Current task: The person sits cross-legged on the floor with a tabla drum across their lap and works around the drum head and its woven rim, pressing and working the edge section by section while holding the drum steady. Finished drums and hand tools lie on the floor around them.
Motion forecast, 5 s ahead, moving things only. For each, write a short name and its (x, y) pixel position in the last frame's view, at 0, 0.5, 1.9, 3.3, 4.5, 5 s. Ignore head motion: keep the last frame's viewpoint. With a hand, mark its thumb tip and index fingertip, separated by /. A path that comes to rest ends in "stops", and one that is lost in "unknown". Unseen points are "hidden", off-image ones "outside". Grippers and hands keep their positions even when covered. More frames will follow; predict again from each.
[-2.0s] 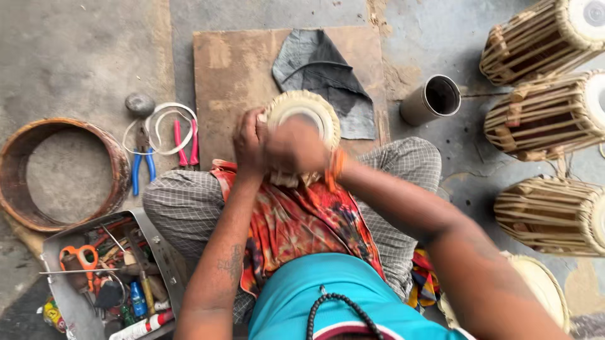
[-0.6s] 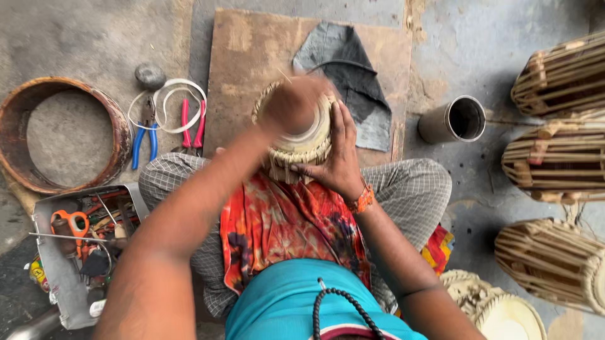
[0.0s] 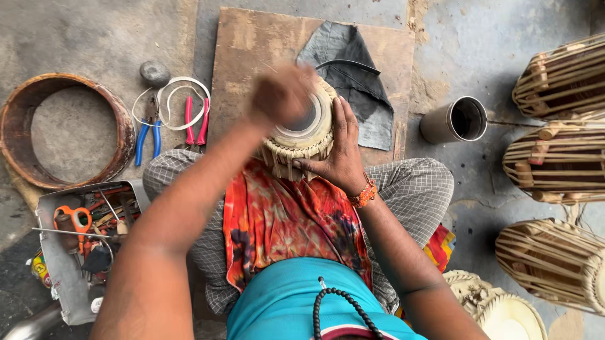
small tabla drum with woven rim: (295, 123) (294, 120) (298, 126) (296, 125) (299, 125) (301, 136)
thin pale stick: hidden hidden (275, 62) hidden (328, 83) (324, 74)
left hand: (317, 86)/(314, 82) (333, 112)/(330, 106) (326, 91)/(323, 87) (325, 84)/(319, 86) (364, 109)/(360, 110) (358, 106)/(351, 105)
right hand: (298, 165)/(341, 100) (296, 166)/(333, 104) (299, 162)/(341, 97) (299, 161)/(343, 92) (303, 175)/(344, 113) (306, 180)/(340, 127)

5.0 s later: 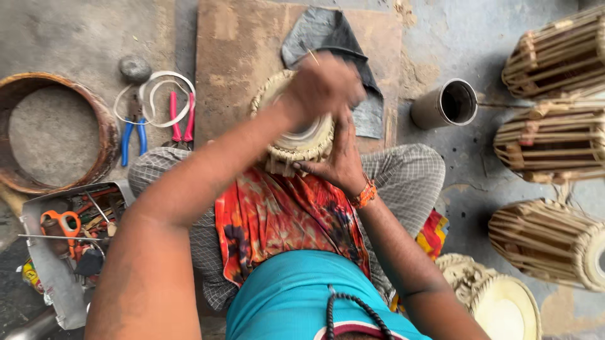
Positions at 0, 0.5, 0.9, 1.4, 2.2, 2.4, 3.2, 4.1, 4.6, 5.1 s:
small tabla drum with woven rim: (293, 121) (298, 133) (296, 134) (295, 130) (289, 121) (290, 123) (274, 110) (281, 120) (287, 123) (278, 118)
thin pale stick: (313, 57) (281, 75) (288, 60) (312, 86) (300, 62) (273, 35) (308, 73) (300, 69) (266, 38) (312, 85)
left hand: (348, 88)/(342, 87) (329, 93)/(334, 93) (328, 84)/(324, 89) (345, 95)/(337, 100) (337, 94)/(329, 88) (327, 53)/(312, 56) (339, 100)/(322, 95) (331, 87)/(320, 91) (324, 62)/(308, 65) (345, 112)/(324, 106)
right hand: (300, 165)/(331, 110) (317, 171)/(331, 108) (305, 175)/(339, 115) (302, 171)/(336, 112) (299, 165)/(324, 102) (298, 159)/(331, 91) (291, 157)/(318, 89) (296, 163)/(320, 98) (297, 162)/(327, 95) (296, 164)/(320, 98)

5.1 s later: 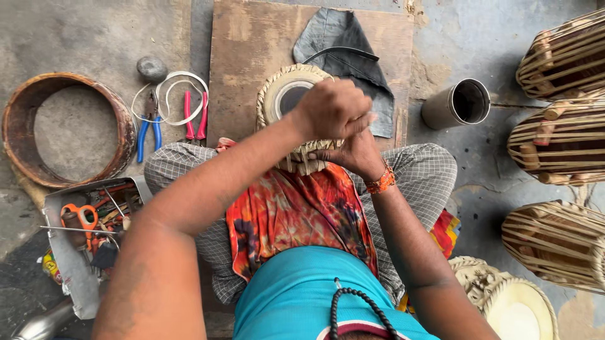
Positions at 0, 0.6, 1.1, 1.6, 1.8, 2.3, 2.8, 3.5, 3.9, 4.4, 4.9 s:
thin pale stick: (332, 79) (325, 70) hidden hidden hidden (305, 47) hidden hidden hidden (324, 72) (314, 65)
left hand: (366, 106)/(344, 100) (361, 91)/(342, 93) (349, 55)/(331, 55) (365, 95)/(348, 91) (348, 64)/(327, 69) (356, 66)/(338, 73) (354, 85)/(337, 88) (355, 94)/(340, 93) (352, 61)/(333, 65) (352, 95)/(343, 94) (345, 55)/(325, 61)

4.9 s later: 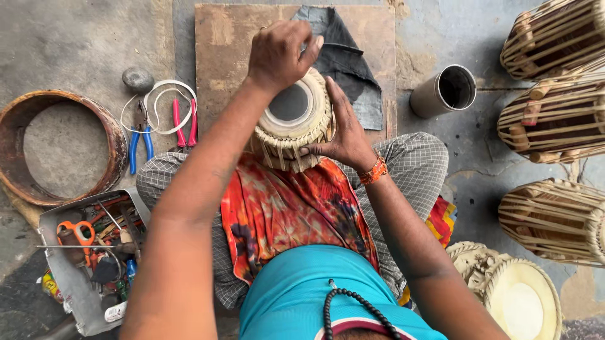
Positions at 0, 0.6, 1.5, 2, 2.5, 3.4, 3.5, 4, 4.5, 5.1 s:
small tabla drum with woven rim: (292, 115) (297, 124) (262, 139) (280, 115) (310, 103) (288, 138) (290, 136) (282, 134) (293, 115) (299, 115)
dark polishing stone: hidden hidden (294, 108) (281, 112) (348, 53) (271, 92) (275, 89) (295, 75) (296, 113) (302, 107)
thin pale stick: (302, 61) (289, 53) hidden hidden hidden hidden hidden hidden hidden hidden
left hand: (331, 48)/(312, 56) (359, 80)/(332, 82) (294, 110)/(278, 69) (298, 161)/(251, 88) (337, 147)/(302, 71) (278, 179)/(250, 145) (261, 172)/(243, 148) (299, 166)/(256, 102) (316, 151)/(275, 88) (314, 152)/(272, 91)
right hand: (304, 152)/(330, 82) (312, 163)/(334, 99) (280, 109)/(292, 90) (272, 105)/(288, 101) (325, 64)/(342, 67) (262, 103)/(276, 101) (250, 129)/(257, 120) (282, 90)/(293, 91) (285, 101)/(300, 100) (283, 117)/(299, 113)

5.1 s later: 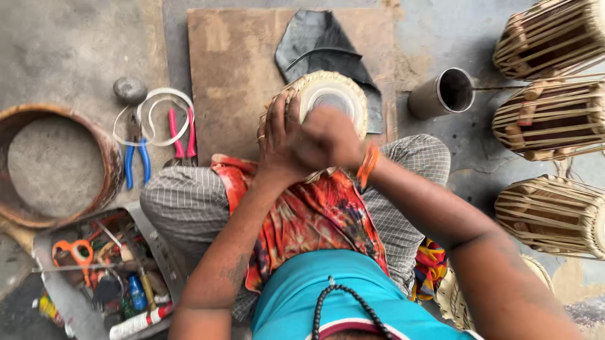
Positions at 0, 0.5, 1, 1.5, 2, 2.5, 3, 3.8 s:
small tabla drum with woven rim: (318, 120) (313, 129) (320, 131) (323, 133) (296, 153) (305, 137) (294, 142) (292, 137)
dark polishing stone: (321, 111) (326, 105) (316, 102) (305, 99) (294, 96) (281, 182) hidden hidden
left hand: (332, 158)/(291, 95) (331, 164)/(291, 98) (334, 161)/(306, 101) (333, 174)/(303, 112) (300, 178)/(260, 147) (283, 101)/(288, 95) (270, 105)/(261, 105) (286, 95)/(293, 92)
right hand: (305, 123)/(322, 119) (317, 101)/(332, 100) (318, 93)/(334, 92) (297, 130)/(307, 123) (279, 119)/(287, 108) (290, 143)/(291, 126) (295, 124)/(306, 119) (279, 159)/(281, 145)

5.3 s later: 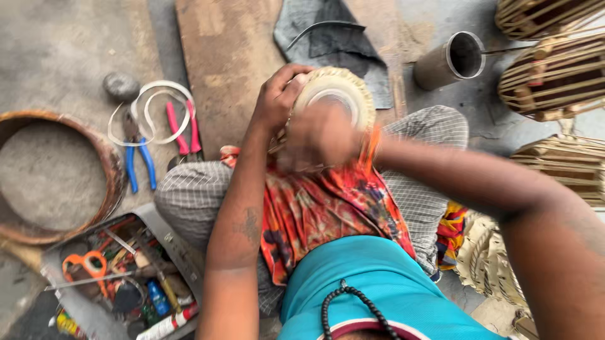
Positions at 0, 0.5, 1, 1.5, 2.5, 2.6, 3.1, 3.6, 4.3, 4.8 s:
small tabla drum with woven rim: (326, 115) (317, 128) (330, 114) (320, 116) (323, 117) (328, 108) (325, 119) (332, 113) stops
dark polishing stone: hidden (312, 77) (300, 165) (338, 74) hidden hidden (313, 68) (298, 156) hidden hidden
left hand: (300, 80)/(309, 70) (299, 75)/(302, 66) (301, 76)/(299, 76) (316, 67)/(324, 55) (299, 60)/(297, 58) (301, 69)/(296, 69) (298, 70)/(290, 78) (301, 79)/(308, 69) (176, 148)/(162, 140) (254, 232)/(254, 240)
right hand: (296, 131)/(298, 121) (307, 92)/(306, 80) (326, 86)/(332, 78) (315, 107)/(323, 92) (297, 107)/(314, 99) (302, 145)/(312, 136) (301, 92)/(307, 82) (308, 108)/(296, 93) (311, 128)/(310, 119) (326, 122)/(320, 113)

